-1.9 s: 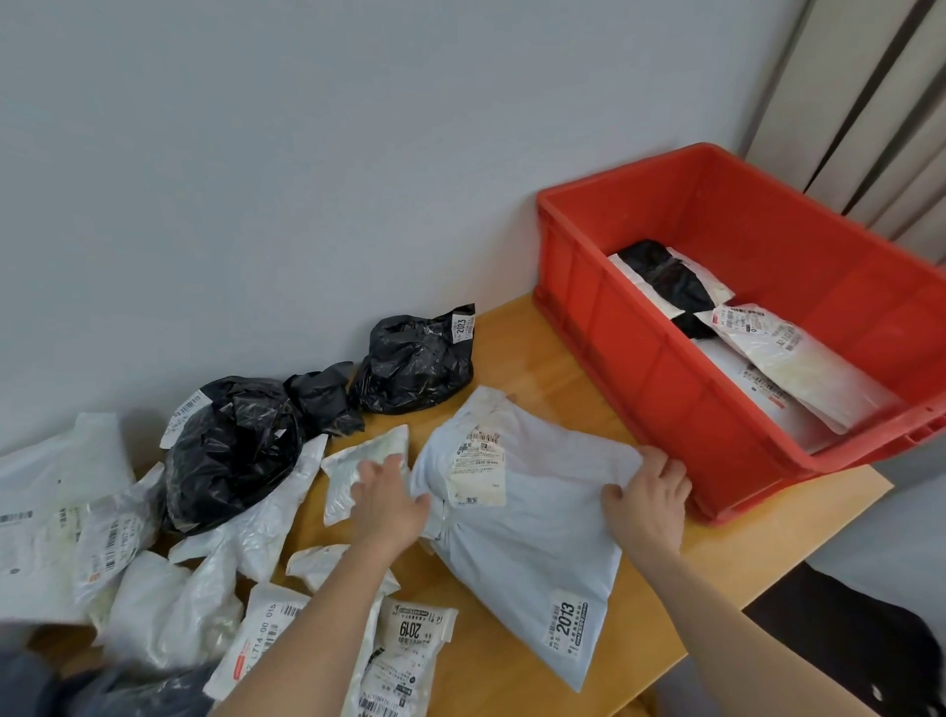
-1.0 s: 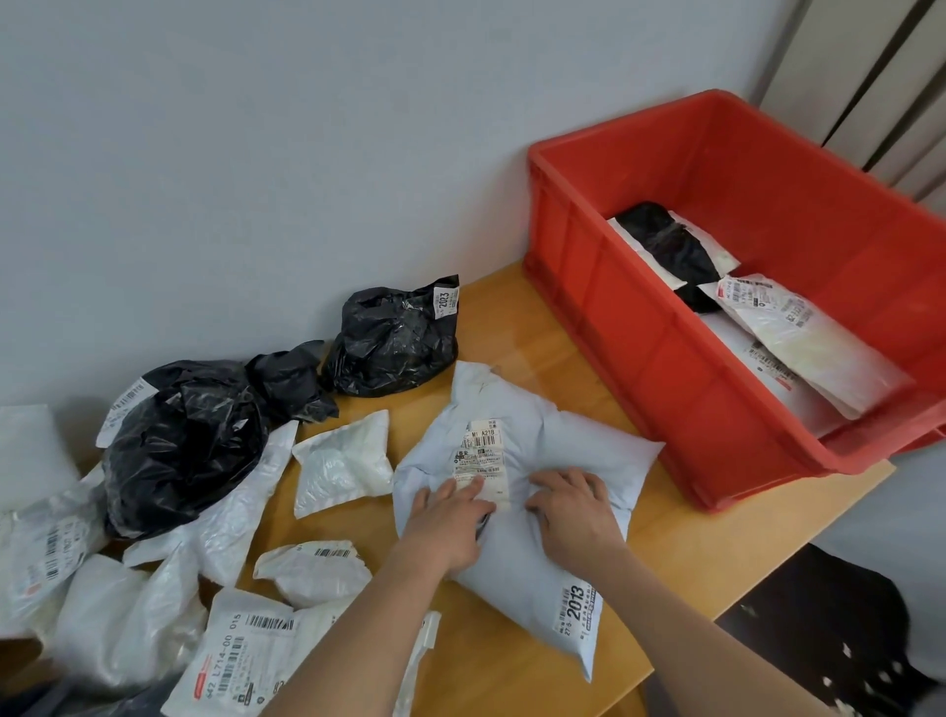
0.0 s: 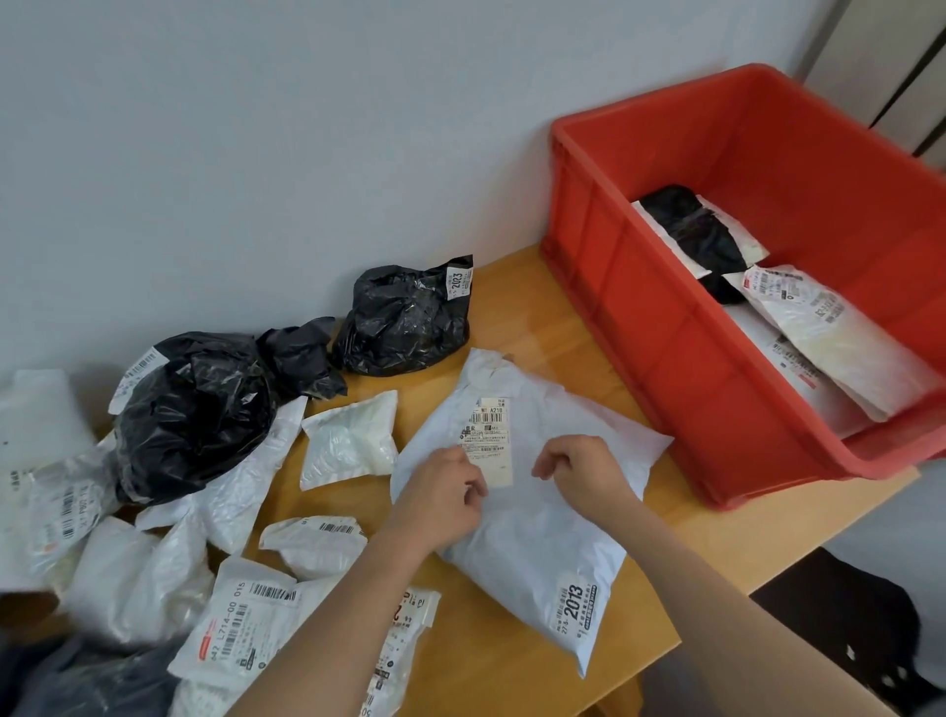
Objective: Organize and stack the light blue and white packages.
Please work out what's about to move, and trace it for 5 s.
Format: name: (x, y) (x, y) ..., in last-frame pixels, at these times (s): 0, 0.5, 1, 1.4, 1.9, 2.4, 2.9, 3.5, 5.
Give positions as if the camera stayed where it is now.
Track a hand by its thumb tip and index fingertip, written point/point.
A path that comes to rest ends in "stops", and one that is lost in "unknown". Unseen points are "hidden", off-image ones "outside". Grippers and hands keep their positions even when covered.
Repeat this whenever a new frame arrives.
large light blue mailer bag: (528, 495) (532, 492) (530, 492) (527, 499) (551, 512) (549, 510) (553, 502) (550, 499) (558, 499)
small white packet with grey sticker: (315, 544) (315, 544) (315, 544) (315, 544) (315, 544) (315, 544) (315, 544) (315, 544) (345, 545)
left hand: (474, 482)/(487, 482) (493, 533)/(505, 527) (467, 556)/(483, 553) (445, 537)/(451, 527) (443, 499)/(458, 463) (487, 504)/(483, 467) (500, 540)/(487, 452) (473, 520)/(495, 493) (322, 526)/(331, 495)
right hand: (572, 468)/(536, 476) (546, 520)/(534, 526) (525, 581)/(532, 568) (562, 512)/(537, 481) (567, 478)/(559, 459) (544, 496)/(546, 432) (523, 524)/(519, 469) (562, 532)/(536, 517) (484, 507)/(470, 465)

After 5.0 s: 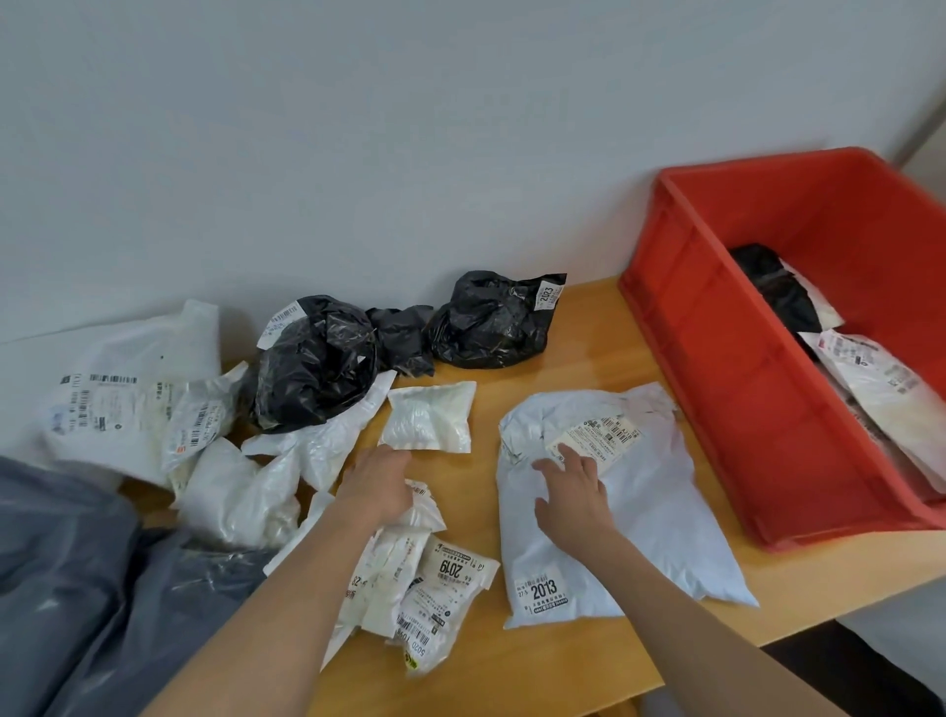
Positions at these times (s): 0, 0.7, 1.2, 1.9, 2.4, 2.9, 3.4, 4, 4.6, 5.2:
small white packet with grey sticker: (411, 506) (397, 503) (396, 481) (430, 479) (475, 463) (510, 444) (522, 432) (510, 427) (532, 430) (531, 426)
left hand: (401, 481)/(408, 459) (364, 490)/(366, 466) (390, 482)/(382, 464) (421, 485)/(416, 459) (458, 447)/(467, 441) (499, 413)/(505, 418) (495, 410)/(501, 415) (511, 391)/(519, 402) (498, 397)/(511, 404) (514, 402)/(515, 402)
right hand: (546, 496)/(537, 457) (431, 531)/(429, 496) (440, 520)/(438, 469) (446, 479)/(447, 441) (497, 458)/(495, 437) (533, 433)/(542, 437) (560, 414)/(566, 425) (550, 404)/(547, 427) (576, 398)/(575, 406) (587, 410)/(589, 410)

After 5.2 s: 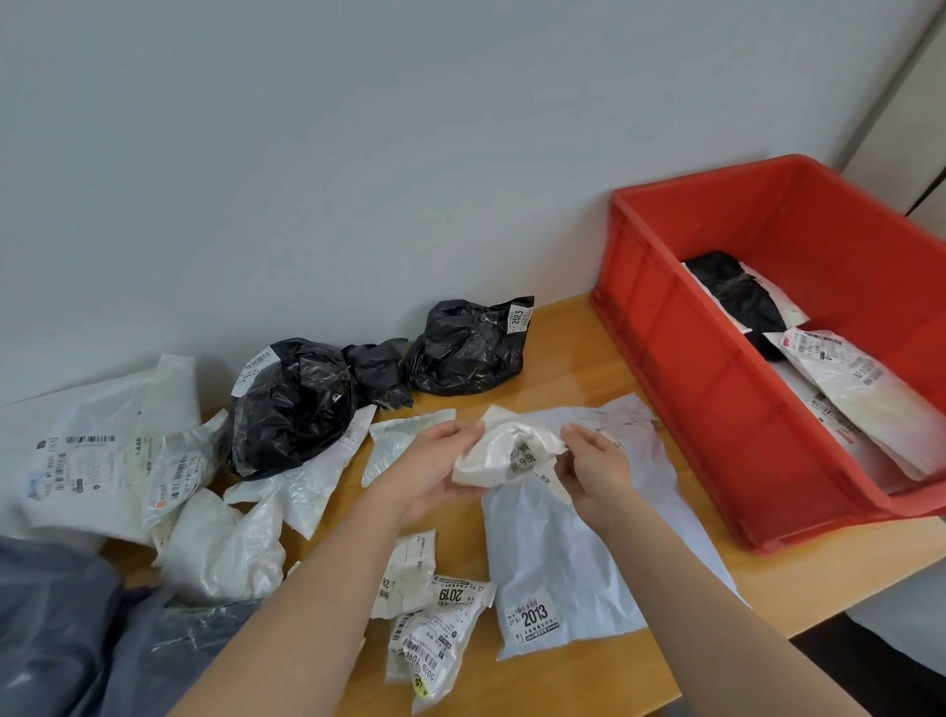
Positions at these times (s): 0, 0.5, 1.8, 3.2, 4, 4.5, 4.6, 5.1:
small white packet with grey sticker: (507, 449) (489, 450) (534, 466) (572, 478) (585, 489) (581, 491) stops
left hand: (485, 428)/(488, 427) (465, 448)/(478, 448) (493, 446)/(500, 453) (550, 510)/(540, 481) (503, 495)/(505, 488) (538, 551)/(558, 536) (539, 555)/(556, 537) (470, 512)/(493, 500)
right hand: (560, 428)/(563, 429) (529, 419)/(523, 419) (597, 415)/(596, 429) (606, 469)/(604, 475) (554, 515)/(548, 487) (586, 527)/(570, 506) (572, 521)/(557, 476) (537, 514)/(530, 471)

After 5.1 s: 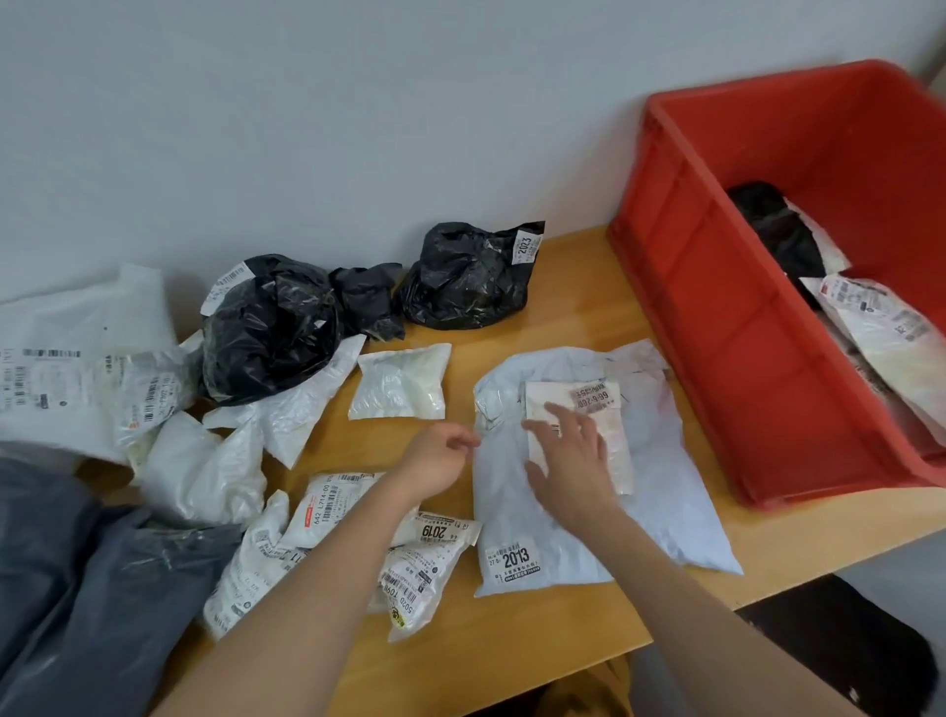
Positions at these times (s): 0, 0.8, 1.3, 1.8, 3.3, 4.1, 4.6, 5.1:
white packet labelled 2019: (423, 571) (415, 554) (451, 421) (489, 409) (490, 437) (514, 441) (520, 412) (533, 417)
white packet with red logo: (341, 509) (340, 505) (333, 479) (360, 471) stops
left hand: (458, 451)/(483, 441) (393, 465)/(410, 462) (418, 402)/(434, 432) (462, 417)/(454, 401) (471, 387)/(478, 393) (474, 360)/(482, 375) (496, 395)/(495, 392) (495, 391)/(502, 391)
right hand: (528, 457)/(524, 413) (434, 536)/(432, 485) (496, 401)/(498, 407) (529, 382)/(527, 397) (533, 383)/(529, 396) (554, 370)/(554, 394) (581, 356)/(553, 365) (553, 424)/(550, 409)

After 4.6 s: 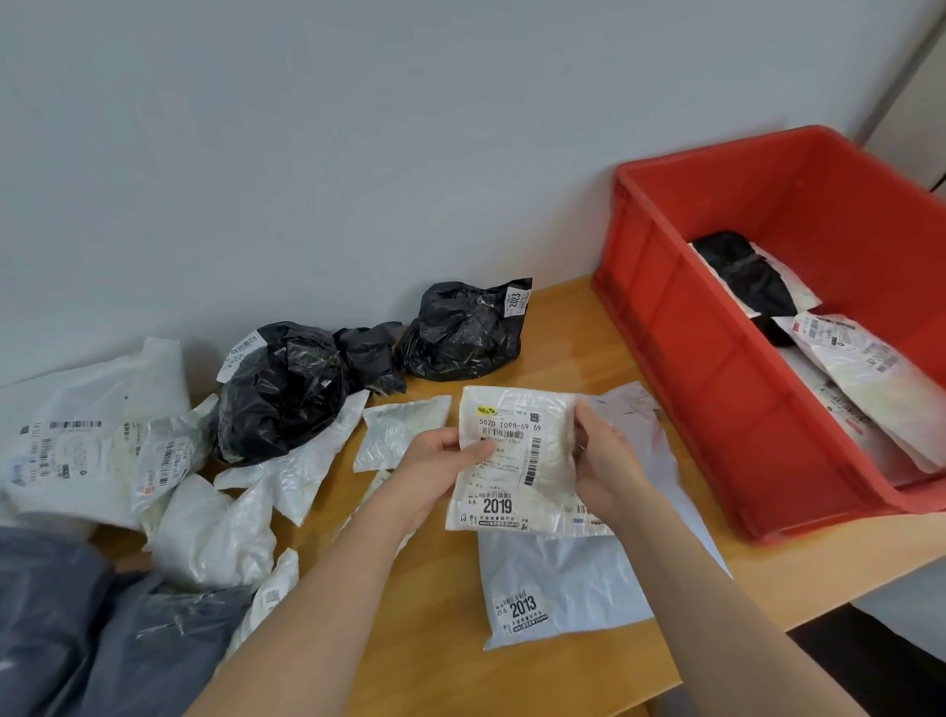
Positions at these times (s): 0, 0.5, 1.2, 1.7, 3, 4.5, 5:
white packet labelled 2019: (516, 461) (530, 465) (591, 484) (582, 487) (574, 496) (584, 501) (584, 501)
white packet with red logo: (368, 507) (368, 507) (368, 507) (368, 507) (368, 507) (441, 485) (484, 496)
left hand: (495, 444)/(494, 441) (494, 440)/(500, 439) (554, 482)/(538, 427) (560, 537)/(526, 454) (496, 544)/(526, 509) (425, 479)/(420, 488) (477, 501)/(465, 490)
right hand: (572, 402)/(547, 412) (551, 469)/(547, 455) (599, 478)/(625, 420) (571, 520)/(574, 457) (588, 536)/(567, 533) (481, 458)/(476, 460) (527, 432)/(526, 457)

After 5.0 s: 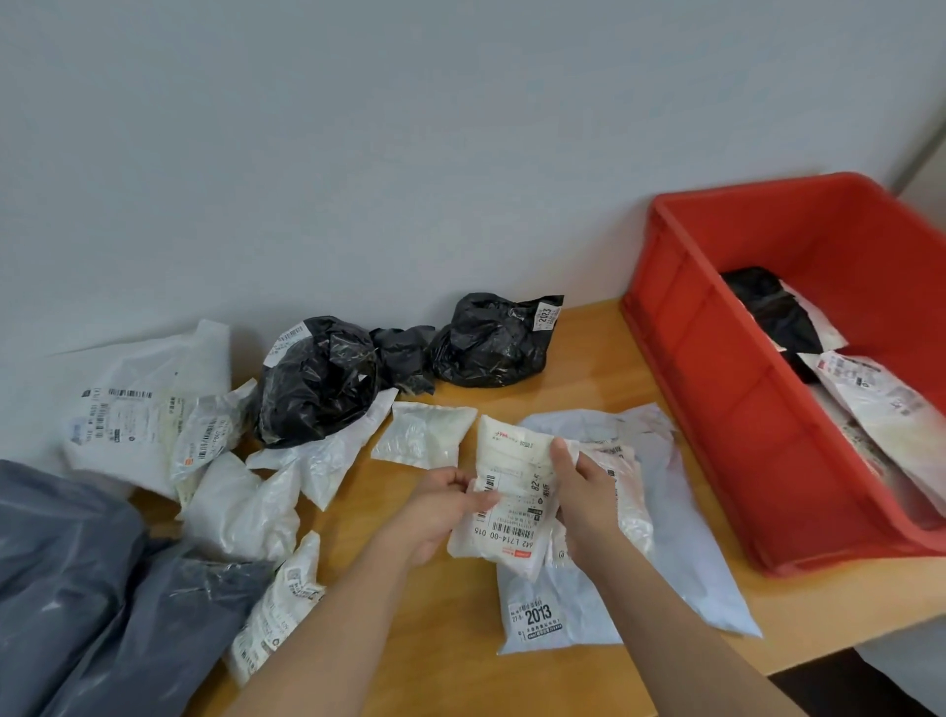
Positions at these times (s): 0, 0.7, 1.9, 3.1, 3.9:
white packet labelled 2019: (609, 501) (609, 501) (609, 501) (603, 509) (615, 483)
white packet with red logo: (507, 495) (520, 474) (600, 487) (598, 501) (596, 479)
left hand: (499, 501)/(486, 490) (536, 509)/(521, 472) (599, 505)/(556, 457) (565, 507)/(554, 467) (582, 489)/(564, 475)
right hand: (552, 439)/(549, 464) (529, 484)/(528, 478) (624, 467)/(647, 457) (597, 535)/(646, 471) (617, 477)/(626, 468)

